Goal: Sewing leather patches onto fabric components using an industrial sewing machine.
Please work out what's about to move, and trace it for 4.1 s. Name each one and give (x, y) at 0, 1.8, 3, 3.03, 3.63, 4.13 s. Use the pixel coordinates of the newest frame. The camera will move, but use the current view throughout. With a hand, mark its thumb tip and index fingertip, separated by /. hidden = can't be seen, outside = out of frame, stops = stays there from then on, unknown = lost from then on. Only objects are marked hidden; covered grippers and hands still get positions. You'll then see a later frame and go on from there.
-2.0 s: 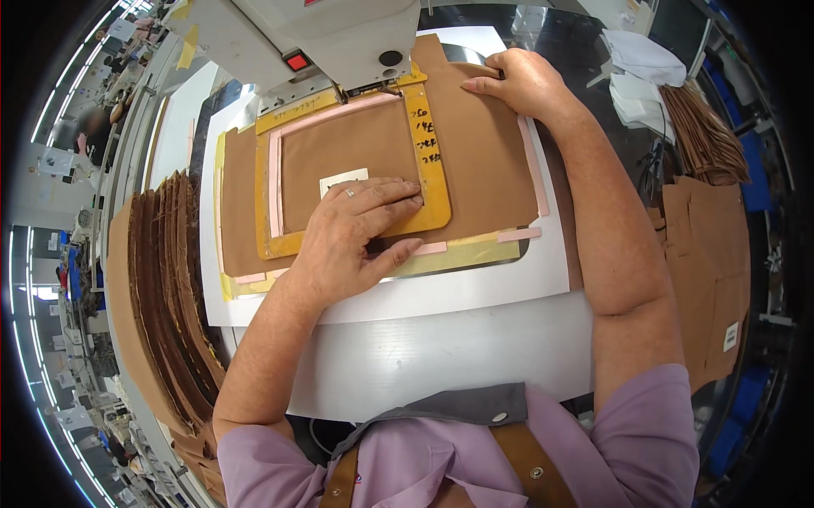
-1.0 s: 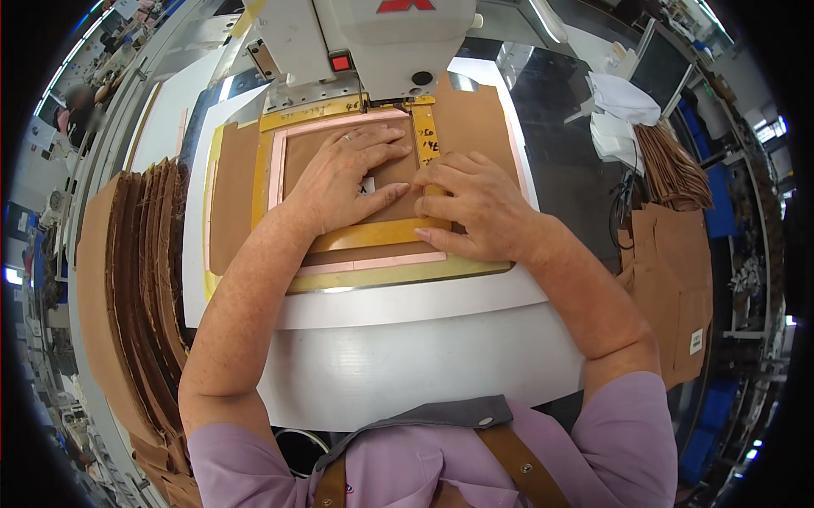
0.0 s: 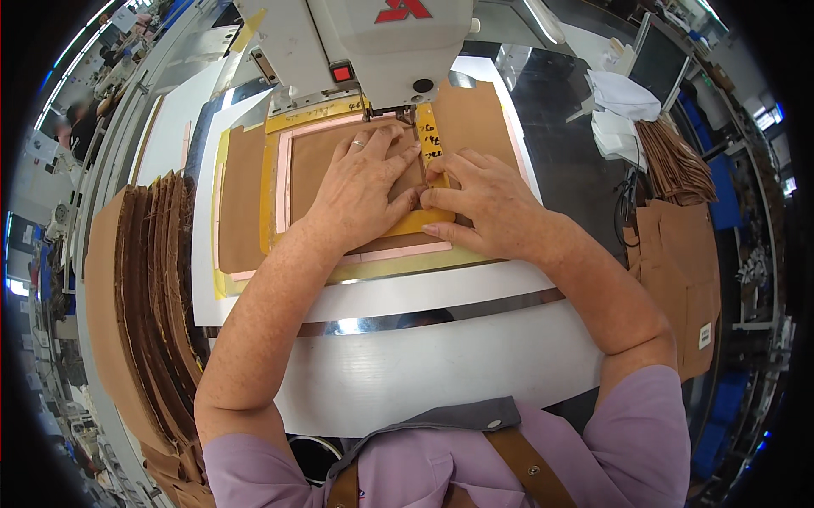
brown fabric panel with labeled pocket: (369, 171) (352, 107) (445, 94) (445, 94) (461, 97) (544, 249)
left hand: (405, 190)/(412, 145) (338, 344)/(305, 299) (298, 220)/(271, 197) (298, 203)/(270, 182) (335, 152)/(322, 166) (471, 379)/(464, 381)
right hand: (432, 231)/(433, 205) (429, 154)/(431, 119) (536, 127)/(562, 111) (537, 125)/(564, 109) (563, 120)/(565, 115) (675, 209)/(670, 194)

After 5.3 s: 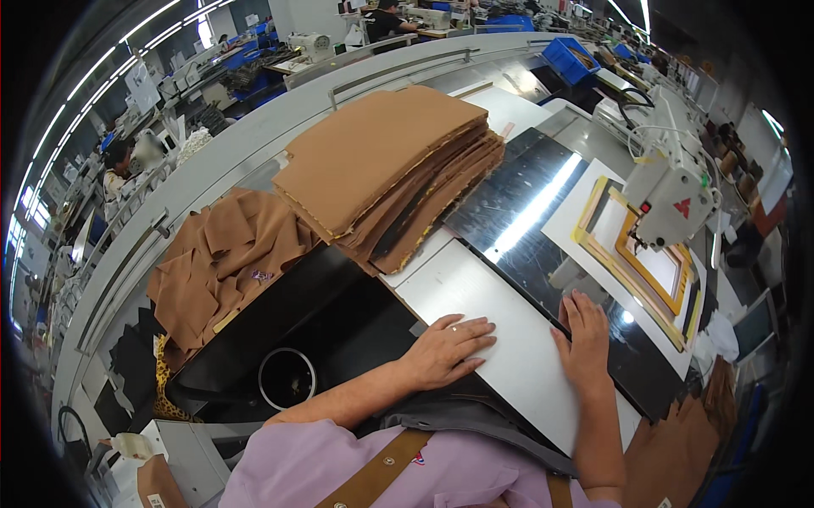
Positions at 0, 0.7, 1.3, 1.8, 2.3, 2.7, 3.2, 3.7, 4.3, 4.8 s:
thin translucent tape strip: hidden hidden hidden hidden hidden (707, 341) (622, 313) (622, 302) (626, 294) (624, 290)
left hand: (478, 358)/(490, 337) (410, 228)/(407, 216) (338, 188)/(334, 186) (463, 270)/(464, 268) (580, 328)/(581, 324) (581, 324)/(586, 323) (625, 323)/(621, 297) (614, 301)/(621, 290) (604, 277)/(600, 270) (596, 264)/(594, 261)
right hand: (559, 334)/(569, 303) (564, 334)/(572, 302) (561, 333)/(570, 302) (611, 319)/(614, 310) (700, 342)/(701, 343) (708, 340)/(708, 342) (630, 320)/(633, 321) (621, 317)/(627, 303) (646, 316)/(647, 322) (648, 313)/(646, 316)

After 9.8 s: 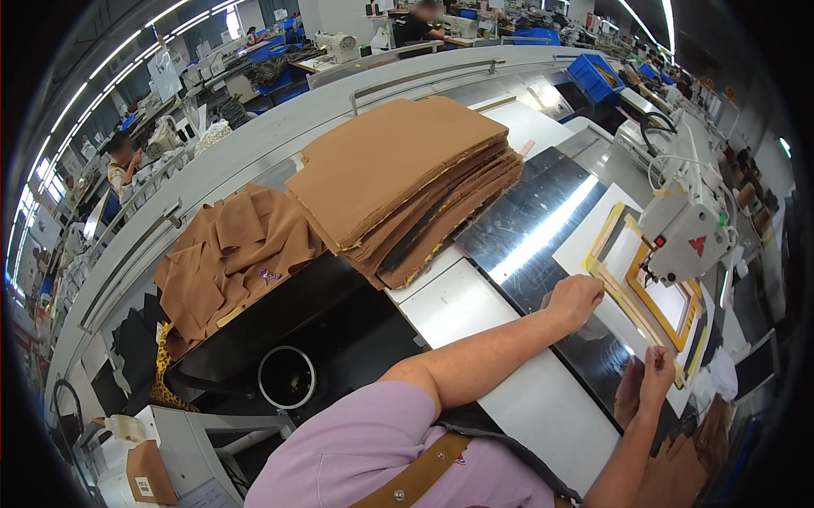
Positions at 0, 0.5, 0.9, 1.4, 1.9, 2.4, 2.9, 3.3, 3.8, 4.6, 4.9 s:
thin translucent tape strip: (627, 319) (634, 319) (631, 315) (624, 318) (646, 321) (623, 306) (631, 312) (646, 331) stops
left hand: (597, 299)/(594, 297) (603, 296)/(599, 297) (596, 300)/(593, 302) (593, 292)/(593, 288) (617, 300)/(619, 287) (410, 87)/(390, 74) (492, 159)/(489, 137) (617, 351)/(631, 311) (629, 349)/(634, 300) (638, 351)/(638, 297) (642, 349)/(642, 292)
right hand: (652, 348)/(650, 353) (657, 347)/(656, 352) (655, 347)/(654, 352) (646, 345)/(647, 345) (659, 354)/(672, 344) (644, 364)/(659, 344) (645, 368)/(664, 349) (641, 362)/(662, 345) (637, 354)/(660, 339) (645, 357)/(665, 342) (647, 356)/(666, 342)

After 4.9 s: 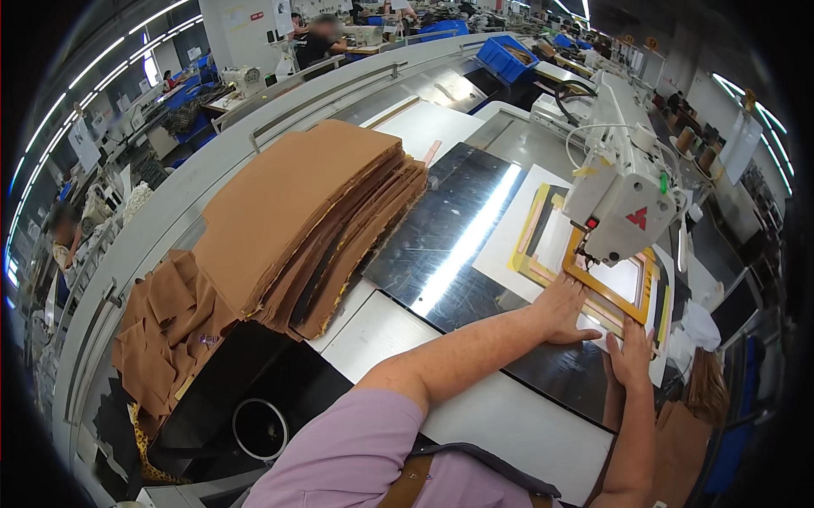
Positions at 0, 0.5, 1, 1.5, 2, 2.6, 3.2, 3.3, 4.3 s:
thin translucent tape strip: (600, 314) (598, 311) (596, 309) (601, 305) (595, 307) (583, 298) stops
left hand: (599, 334)/(587, 275) (598, 330)/(582, 273) (600, 328)/(582, 278) (601, 326)/(586, 276) (596, 320)/(576, 281) (497, 361)/(497, 309) (454, 416)/(452, 374) (456, 415)/(455, 373) (360, 334)/(346, 318)
right hand: (608, 336)/(626, 315) (608, 333)/(627, 313) (614, 330)/(631, 310) (617, 326)/(635, 310) (612, 323)/(631, 321) (620, 321)/(651, 320) (632, 313)/(653, 313) stops

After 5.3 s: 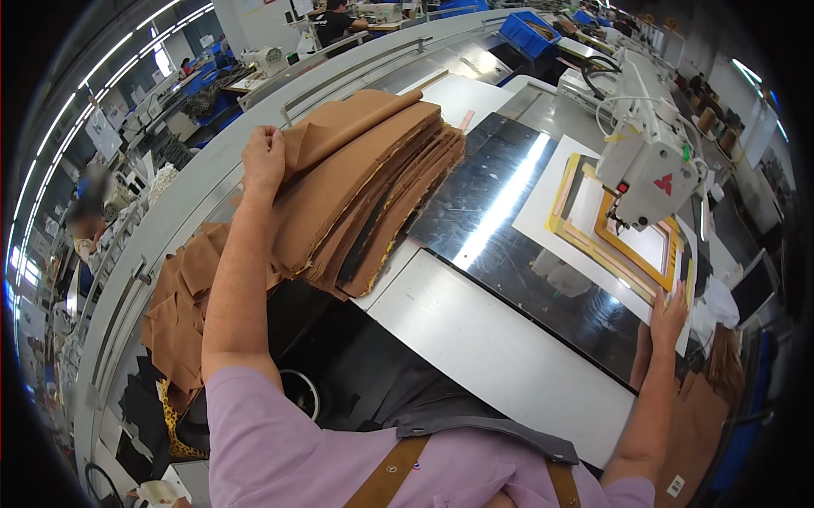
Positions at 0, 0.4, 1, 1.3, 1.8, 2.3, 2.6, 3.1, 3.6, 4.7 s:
plain brown fabric panel: (333, 131) (517, 303) (530, 360) (549, 368) (567, 366) (525, 324) (538, 335) (548, 335) (554, 336) (571, 335)
left hand: (280, 133)/(276, 135) (534, 394)/(543, 382) (553, 346)/(560, 304) (559, 342)/(561, 327) (651, 354)/(665, 295) (583, 266)/(595, 189) (594, 277)/(607, 147) (556, 235)/(550, 224) (564, 247)/(559, 241) (568, 233)/(560, 227)
right hand: (662, 291)/(679, 281) (624, 283)/(627, 266) (565, 293)/(564, 274) (597, 318)/(595, 305) (659, 333)/(609, 300) (557, 397)/(529, 322) (584, 431)/(564, 380) (634, 322)/(643, 313) (630, 313)/(645, 305) (661, 303)/(662, 307)

